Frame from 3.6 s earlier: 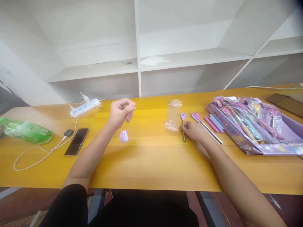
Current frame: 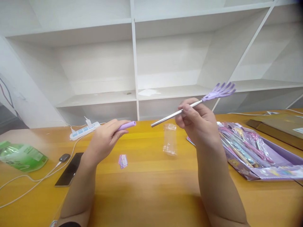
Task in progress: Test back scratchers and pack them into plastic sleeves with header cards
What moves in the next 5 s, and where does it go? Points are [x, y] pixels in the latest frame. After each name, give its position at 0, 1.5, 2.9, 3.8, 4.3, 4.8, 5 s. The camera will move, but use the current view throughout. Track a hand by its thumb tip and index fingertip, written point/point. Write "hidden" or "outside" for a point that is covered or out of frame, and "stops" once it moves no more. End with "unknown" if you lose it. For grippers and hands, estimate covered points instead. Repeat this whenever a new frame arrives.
purple telescopic back scratcher: [194, 105] [178, 112] [155, 123] [146, 127] [144, 128] [142, 129] [141, 129]
purple handle grip: [124, 127] [129, 133] [124, 135] [128, 135] [129, 135] [123, 130] [121, 133]
left hand: [126, 129]/[132, 124] [128, 132]/[138, 130] [119, 133]/[125, 138] [122, 133]/[127, 137] [122, 132]/[128, 137] [127, 125]/[125, 123] [131, 134]/[129, 132]
right hand: [183, 106]/[180, 110] [168, 112]/[161, 116] [168, 110]/[170, 116] [151, 119]/[158, 121] [151, 119]/[157, 121] [150, 131]/[155, 133] [148, 130]/[150, 130]

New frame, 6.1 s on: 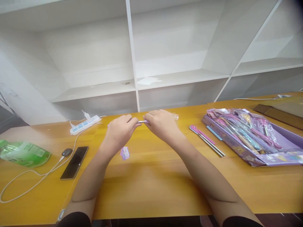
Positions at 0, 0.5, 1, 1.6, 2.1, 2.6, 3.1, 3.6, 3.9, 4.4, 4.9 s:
purple telescopic back scratcher: [142, 122] [141, 113] [141, 107] [148, 103] [159, 103] [155, 101] [156, 102] [158, 102] [157, 102] [153, 102] [149, 110]
purple handle grip: [123, 121] [124, 115] hidden hidden hidden [72, 110] [78, 111] [80, 111] [79, 110] [99, 110] [124, 114]
left hand: [139, 123]/[133, 127] [129, 114]/[126, 116] [117, 110]/[116, 111] [99, 107]/[99, 108] [90, 109]/[88, 109] [85, 108]/[76, 109] [91, 110]/[83, 110] [92, 109]/[85, 108] [90, 107]/[83, 109] [108, 107]/[102, 110] [130, 113]/[126, 114]
right hand: [148, 119]/[149, 124] [154, 111]/[158, 117] [167, 103]/[172, 110] [198, 88]/[205, 100] [227, 89]/[239, 99] [223, 90]/[229, 94] [220, 92]/[226, 96] [223, 92]/[227, 96] [221, 92]/[226, 95] [195, 92]/[201, 97] [167, 100]/[170, 106]

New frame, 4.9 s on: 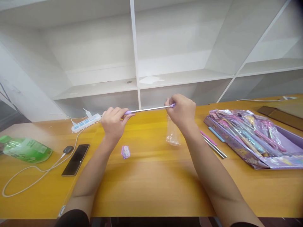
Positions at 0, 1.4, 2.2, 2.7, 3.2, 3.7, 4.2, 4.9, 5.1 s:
purple telescopic back scratcher: [151, 109] [147, 120] [139, 116] [140, 118] [141, 108] [140, 102] [150, 98] [161, 95] [162, 93]
purple handle grip: [126, 113] [136, 122] [128, 117] [120, 113] [112, 110] [105, 107] [99, 106] hidden hidden
left hand: [132, 112]/[127, 113] [144, 121]/[137, 121] [134, 117]/[130, 117] [138, 121]/[134, 121] [124, 111]/[121, 111] [107, 106]/[106, 107] [101, 105]/[100, 106] [91, 105]/[91, 106] [89, 105]/[89, 106]
right hand: [169, 100]/[173, 106] [155, 113]/[155, 121] [148, 116]/[149, 116] [147, 116]/[145, 120] [162, 103]/[159, 109] [172, 98]/[170, 103] [201, 91]/[197, 94] [237, 84]/[233, 85] [236, 85]/[233, 81]

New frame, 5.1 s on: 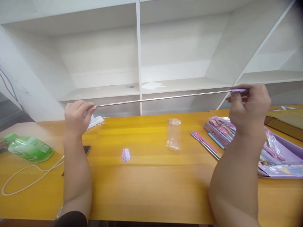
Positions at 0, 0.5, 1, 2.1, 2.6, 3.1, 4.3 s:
purple telescopic back scratcher: [164, 98] [167, 100] [173, 99] [152, 111] [151, 111] [150, 112] [144, 121]
purple handle grip: hidden hidden hidden [129, 118] [128, 118] [128, 119] [138, 123]
left hand: [95, 107]/[94, 108] [98, 107]/[97, 108] [98, 109]/[98, 110] [129, 119]/[129, 120] [128, 119]/[128, 120] [129, 119]/[129, 122] [139, 123]/[138, 124]
right hand: [234, 94]/[231, 91] [240, 96]/[234, 92] [247, 100]/[250, 92] [175, 107]/[173, 105] [174, 108]/[171, 107] [169, 109]/[167, 108] [154, 117]/[148, 121]

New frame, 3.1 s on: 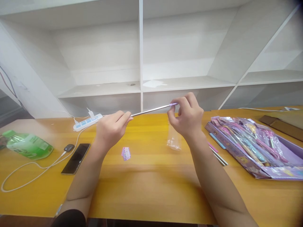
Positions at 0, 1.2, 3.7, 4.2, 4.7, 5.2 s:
purple telescopic back scratcher: [151, 110] [145, 120] [155, 96] [155, 97] stops
purple handle grip: [129, 117] [138, 121] hidden hidden hidden hidden
left hand: [130, 117]/[130, 120] [140, 122]/[139, 122] [85, 102]/[82, 104] [84, 102]/[83, 103] [88, 102]/[85, 103] [87, 103]/[86, 103]
right hand: [171, 108]/[169, 107] [155, 115]/[149, 119] [235, 86]/[231, 83] [244, 83]/[229, 86] [249, 85]/[234, 88] [253, 84]/[230, 91]

